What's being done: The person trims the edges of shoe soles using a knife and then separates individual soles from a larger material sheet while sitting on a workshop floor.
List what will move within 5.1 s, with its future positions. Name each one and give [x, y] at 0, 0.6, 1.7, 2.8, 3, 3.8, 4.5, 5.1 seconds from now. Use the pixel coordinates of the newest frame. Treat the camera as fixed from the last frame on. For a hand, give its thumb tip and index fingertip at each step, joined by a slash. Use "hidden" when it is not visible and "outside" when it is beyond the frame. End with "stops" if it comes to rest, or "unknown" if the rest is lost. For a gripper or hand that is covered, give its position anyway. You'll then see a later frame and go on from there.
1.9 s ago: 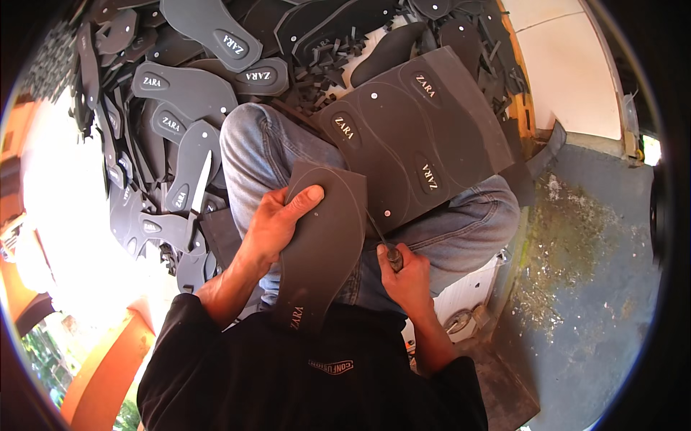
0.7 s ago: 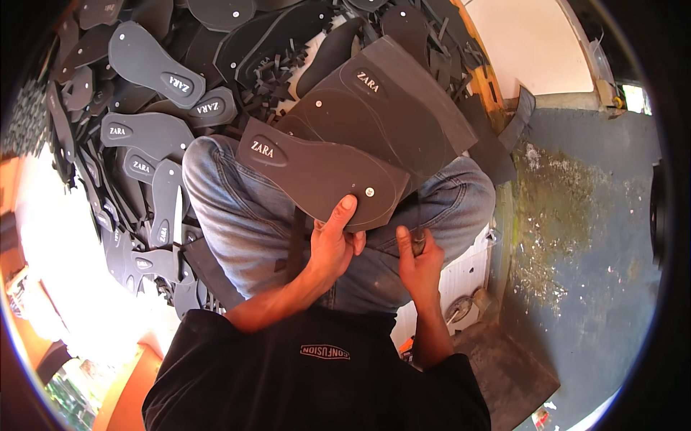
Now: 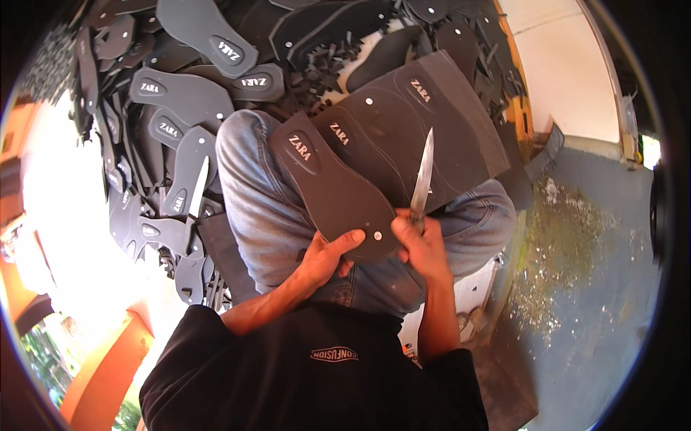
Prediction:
dark-handled pointed knife: [421, 189] [386, 230] [463, 212] [419, 193] [418, 195] [345, 188] [338, 197] [351, 167]
knife with long shiny blade: [197, 199] [197, 199] [197, 199] [197, 199] [197, 199] [215, 175] [324, 187] [254, 169]
black ZARA shoe sole: [333, 192] [324, 252] [340, 165] outside hidden hidden hidden hidden
left hand: [359, 232]/[364, 233] [333, 176]/[343, 191] [394, 195]/[395, 209] outside [107, 3]/[121, 2] [207, 207]/[217, 211] [284, 217]/[287, 225] [240, 203]/[244, 211]
right hand: [395, 219]/[390, 226] [375, 243]/[393, 261] [424, 225]/[421, 240] [400, 216]/[404, 230] [397, 215]/[400, 222] [350, 217]/[352, 212] [354, 213]/[355, 205] [362, 189]/[361, 196]

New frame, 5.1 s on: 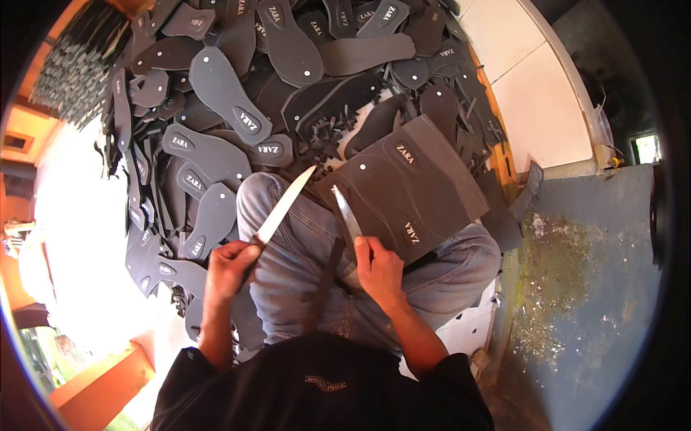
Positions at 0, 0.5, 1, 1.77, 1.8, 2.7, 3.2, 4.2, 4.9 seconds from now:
dark-handled pointed knife: [351, 223] [444, 239] [458, 271] [401, 313] [400, 312] [389, 309] [386, 298] [375, 248] [362, 231]
knife with long shiny blade: [272, 221] [218, 247] stops
black ZARA sole sheet: [408, 189] [408, 189] [399, 201] [387, 219] [386, 220] [381, 219] [380, 217] [375, 217] [371, 218]
left hand: [259, 247]/[262, 255] [209, 260]/[203, 256] [375, 247]/[377, 250] [356, 252]/[361, 254] [356, 251]/[361, 255] [354, 261]/[356, 260] [353, 264]/[355, 262] stops
right hand: [359, 241]/[359, 247] [430, 257]/[426, 261] [434, 278]/[434, 277] [393, 333]/[396, 328] [393, 333]/[395, 329] [383, 323]/[383, 324] [380, 309]/[381, 310] [366, 287]/[375, 278] [374, 281]/[375, 261]

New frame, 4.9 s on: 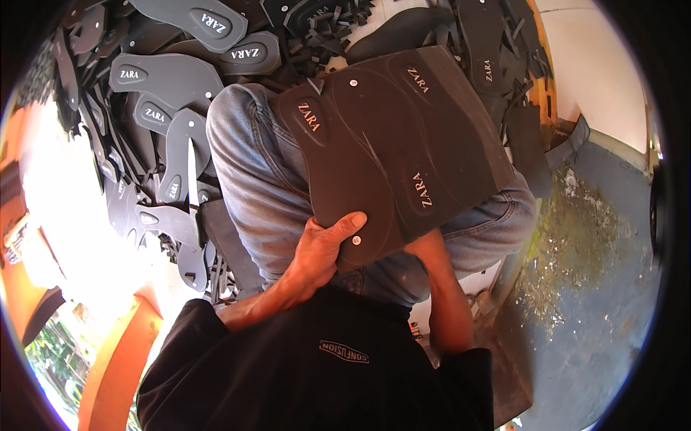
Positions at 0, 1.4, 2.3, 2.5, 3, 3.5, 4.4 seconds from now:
dark-handled pointed knife: [374, 154] hidden [315, 75] [440, 109] [392, 226] [394, 207] [480, 216]
black ZARA sole sheet: [394, 149] [395, 146] [435, 115] stops
black ZARA shoe sole: hidden hidden [268, 221] [271, 195] [312, 264] [330, 271] [378, 156]
left hand: [359, 211]/[365, 204] [357, 211]/[365, 204] [252, 278]/[267, 259] [143, 198]/[188, 179] [304, 173]/[317, 173] [347, 194]/[351, 190] [424, 182]/[425, 193]
right hand: [387, 219]/[390, 194] [352, 176]/[360, 161] [308, 108]/[300, 123] [382, 143]/[383, 145] [386, 232]/[404, 248] [385, 209]/[401, 217] [453, 219]/[447, 236]

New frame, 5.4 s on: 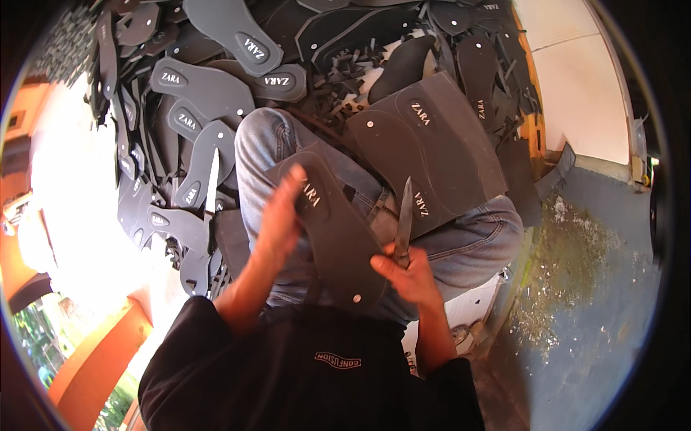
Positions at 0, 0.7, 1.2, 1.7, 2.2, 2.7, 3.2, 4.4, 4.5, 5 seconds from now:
dark-handled pointed knife: [404, 226] [390, 210] [496, 189] [444, 248] [427, 221] [447, 204] [469, 215] [420, 264] [421, 266] [412, 264]
black ZARA sole sheet: [429, 151] [429, 151] [429, 151] [429, 151] [429, 151] [429, 151] [429, 151] [408, 165] stops
black ZARA shoe sole: [333, 232] [347, 266] [359, 162] [379, 188] [356, 193] outside hidden hidden hidden hidden
left hand: [301, 171]/[316, 175] [368, 198]/[364, 207] [384, 192]/[387, 189] [419, 213]/[417, 217] [397, 230]/[396, 226] outside/[348, 13] [396, 207]/[395, 208] [376, 189]/[385, 202] [377, 193]/[386, 208] [378, 197]/[383, 212]
right hand: [377, 259]/[383, 267] [380, 214]/[388, 214] [459, 184]/[452, 198] [431, 257]/[434, 274] [422, 238]/[429, 249] [430, 223]/[432, 233] [446, 223]/[441, 237] [406, 281]/[411, 292] [409, 285]/[414, 296] [405, 281]/[409, 292]

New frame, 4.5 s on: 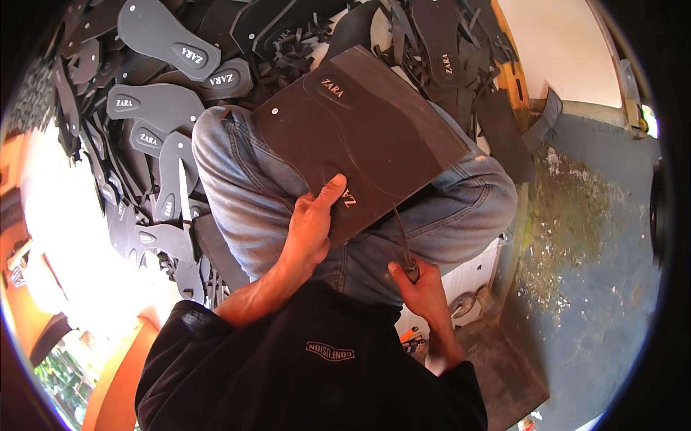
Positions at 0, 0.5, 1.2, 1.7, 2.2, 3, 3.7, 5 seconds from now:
dark-handled pointed knife: [405, 242] [396, 240] [391, 227] [385, 219] hidden hidden [339, 137] [369, 176]
black ZARA sole sheet: [360, 138] [357, 136] [351, 134] [350, 133] [347, 133] [343, 130] [342, 137] [351, 122]
left hand: [337, 174]/[353, 186] [340, 177]/[351, 191] [343, 188]/[349, 204] [342, 183]/[350, 205] [344, 184]/[348, 216] [343, 181]/[349, 202] [333, 182]/[343, 210] [257, 165]/[275, 173]
right hand: [393, 265]/[403, 275] [390, 260]/[397, 270] [385, 239]/[391, 247] [376, 224]/[381, 225] [359, 212]/[364, 196] [338, 188]/[347, 170] [347, 158]/[356, 145] [326, 209]/[337, 225]

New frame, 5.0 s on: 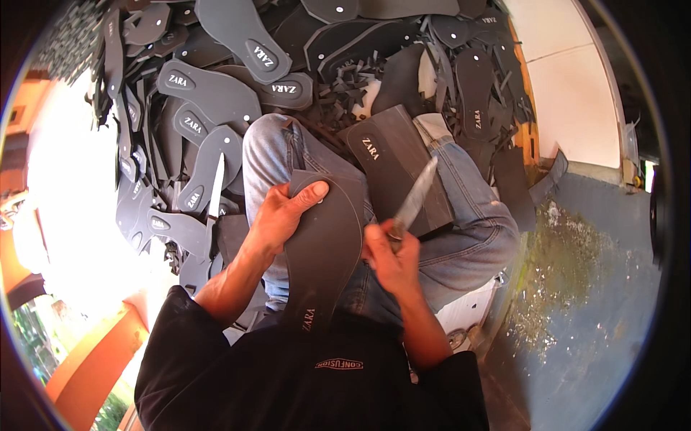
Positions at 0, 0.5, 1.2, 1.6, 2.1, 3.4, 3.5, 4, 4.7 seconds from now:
dark-handled pointed knife: [410, 207] [388, 253] [493, 170] [466, 234] [428, 225] [407, 195] [419, 188] [479, 220] [425, 245]
black ZARA shoe sole: [322, 253] [329, 261] [363, 222] [383, 178] [364, 189] [348, 268] [348, 267] [357, 189] [362, 206]
left hand: [319, 177]/[326, 189] [338, 195]/[340, 206] [336, 158]/[354, 170] [410, 203]/[416, 208] [389, 226]/[392, 229] [383, 207]/[384, 215] [384, 206]/[385, 216] [409, 216]/[412, 214] [402, 245]/[403, 241]
right hand: [369, 229]/[372, 246] [383, 261]/[394, 271] [454, 175]/[446, 184] [441, 237]/[439, 255] [419, 238]/[424, 250] [395, 209]/[401, 219] [399, 206]/[401, 217] [433, 222]/[428, 230] [416, 254]/[422, 269]

